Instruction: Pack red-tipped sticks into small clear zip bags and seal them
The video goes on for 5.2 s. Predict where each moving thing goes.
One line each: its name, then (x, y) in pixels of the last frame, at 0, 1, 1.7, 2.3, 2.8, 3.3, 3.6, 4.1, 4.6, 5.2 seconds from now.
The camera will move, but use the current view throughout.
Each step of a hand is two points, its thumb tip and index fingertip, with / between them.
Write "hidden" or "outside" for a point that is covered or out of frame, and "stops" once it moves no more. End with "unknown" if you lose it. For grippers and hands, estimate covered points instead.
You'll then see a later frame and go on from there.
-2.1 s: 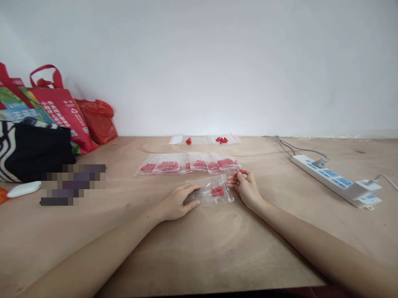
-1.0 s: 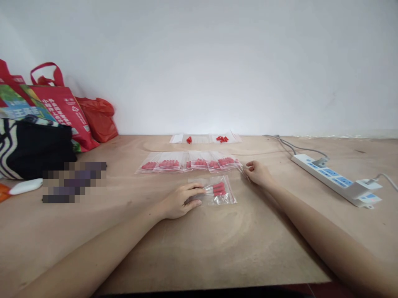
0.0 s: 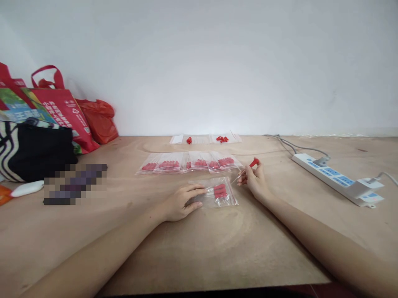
red-tipped clear stick: (248, 170) (227, 180) hidden hidden hidden hidden hidden hidden hidden hidden
red-tipped clear stick: hidden hidden hidden (243, 167) (245, 173) (249, 171) (242, 176) (241, 179) (223, 187) hidden
left hand: (200, 204)/(209, 192) (201, 204)/(210, 190) (200, 203)/(209, 191) (200, 203)/(211, 194) (199, 202)/(213, 200) (199, 202)/(212, 198) (199, 202)/(212, 198) (200, 201)/(211, 195) stops
right hand: (245, 165)/(251, 161) (229, 175)/(232, 173) (240, 169)/(244, 165) (244, 170)/(249, 163) (242, 170)/(249, 157) (247, 166)/(254, 159) (241, 171)/(247, 165) (239, 175)/(246, 174) (228, 187)/(229, 183) (225, 204)/(224, 204)

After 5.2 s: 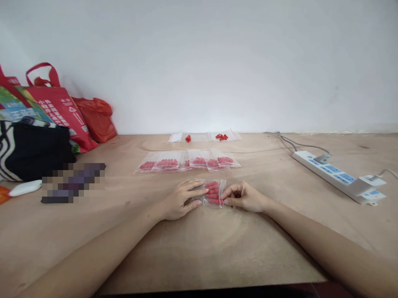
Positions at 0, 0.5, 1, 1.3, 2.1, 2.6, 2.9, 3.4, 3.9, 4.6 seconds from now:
clear zip bag of red-tipped sticks: (208, 193) (209, 193) (209, 190) (205, 190) (205, 185) (202, 184) (203, 184) (203, 183) (203, 183) (206, 182)
left hand: (200, 202)/(209, 192) (200, 202)/(209, 193) (196, 188)/(200, 186) (206, 210)/(194, 210) (198, 196)/(196, 201) (196, 200)/(200, 190) (200, 202)/(202, 189) (207, 194)/(210, 194) (208, 196)/(208, 195) (202, 191)/(202, 192)
right hand: (223, 203)/(222, 202) (218, 203)/(222, 199) (218, 201)/(221, 191) (207, 203)/(219, 197) (203, 192)/(214, 192) (219, 196)/(212, 191) (218, 193)/(216, 193) (216, 194)/(211, 193) (214, 194)/(213, 195) (218, 189)/(217, 191)

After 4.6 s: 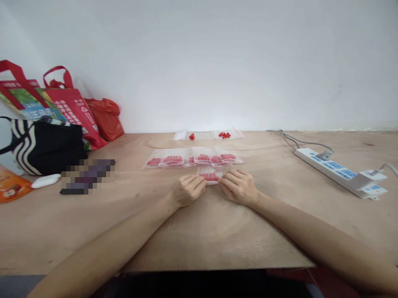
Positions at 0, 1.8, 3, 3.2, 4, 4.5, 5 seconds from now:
clear zip bag of red-tipped sticks: (210, 175) (258, 163) (253, 162) stops
clear zip bag of red-tipped sticks: (215, 157) (213, 156) (208, 175) (209, 174) (209, 171) stops
left hand: (206, 184)/(206, 185) (214, 166)/(217, 163) (198, 188)/(201, 190) (199, 187)/(203, 188) (198, 183)/(200, 185) (203, 184)/(205, 184) (209, 184)/(212, 184)
right hand: (221, 182)/(220, 184) (273, 163)/(275, 165) (221, 185)/(218, 188) (224, 182)/(219, 184) (226, 179)/(226, 183) (225, 181)/(220, 183) (216, 183)/(211, 182)

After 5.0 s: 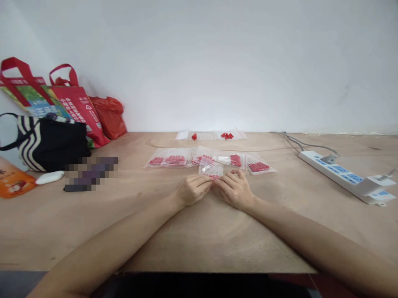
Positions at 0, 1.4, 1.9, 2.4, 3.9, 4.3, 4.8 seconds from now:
clear zip bag of red-tipped sticks: (211, 171) (216, 175) (244, 163) hidden (252, 160) stops
clear zip bag of red-tipped sticks: (231, 160) (231, 160) (231, 160) (234, 160) (214, 178) stops
left hand: (212, 185)/(215, 184) (207, 185)/(205, 187) (208, 176)/(211, 171) (235, 162)/(236, 161) (199, 183)/(206, 181) (208, 198)/(212, 185) (207, 188)/(212, 187)
right hand: (219, 184)/(214, 183) (222, 187)/(223, 181) (251, 165)/(245, 165) unknown

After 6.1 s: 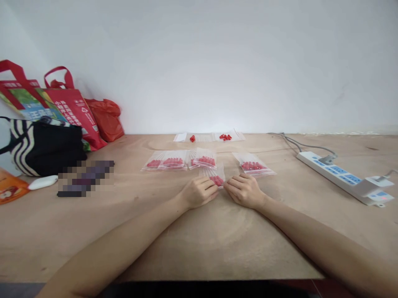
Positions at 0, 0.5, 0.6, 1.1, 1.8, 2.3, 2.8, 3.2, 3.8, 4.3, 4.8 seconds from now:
clear zip bag of red-tipped sticks: (212, 176) (210, 176) (211, 176) (216, 174) (227, 170) (236, 158) stops
clear zip bag of red-tipped sticks: (206, 158) (206, 158) (206, 158) (206, 158) (206, 158) (208, 155) (208, 157) (209, 175) (208, 175) (206, 175) (211, 173)
left hand: (218, 191)/(216, 191) (218, 189)/(212, 193) (217, 189)/(212, 192) (203, 185)/(203, 186) (199, 173)/(202, 167) (201, 161)/(204, 159) (202, 162)/(204, 164) (201, 183)/(203, 184) (211, 187)/(212, 186) stops
right hand: (227, 187)/(227, 190) (223, 189)/(220, 190) (224, 189)/(222, 190) (235, 181)/(233, 184) (240, 171)/(236, 172) (244, 155)/(241, 155) (241, 167)/(236, 163) (223, 185)/(222, 184) (223, 184)/(220, 186) (218, 185)/(215, 185) (219, 185)/(214, 187)

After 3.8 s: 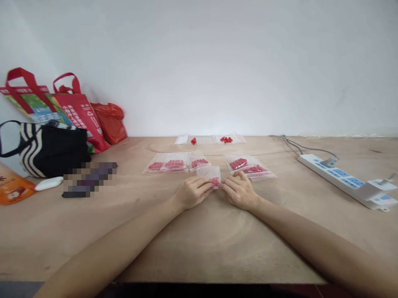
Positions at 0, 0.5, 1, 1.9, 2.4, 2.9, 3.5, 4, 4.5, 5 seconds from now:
clear zip bag of red-tipped sticks: (209, 177) (207, 177) (212, 175) (217, 174) (217, 177) (245, 156) (243, 159) stops
clear zip bag of red-tipped sticks: (198, 161) (198, 161) (198, 161) (198, 161) (198, 161) (199, 160) (202, 168) (200, 169) (204, 170) (204, 170)
left hand: (212, 189)/(213, 188) (211, 189)/(214, 189) (212, 190)/(215, 189) (202, 182)/(203, 183) (206, 190)/(206, 189) (200, 172)/(199, 161) (202, 176)/(206, 176) (203, 183)/(208, 178) (205, 179)/(206, 178) (206, 182)/(207, 181)
right hand: (224, 186)/(221, 189) (219, 187)/(216, 187) (220, 187)/(215, 189) (231, 179)/(232, 183) (232, 181)/(221, 179) (256, 160)/(249, 155) (222, 182)/(219, 174) (214, 182)/(209, 182) (216, 180)/(216, 182) (218, 178)/(216, 180)

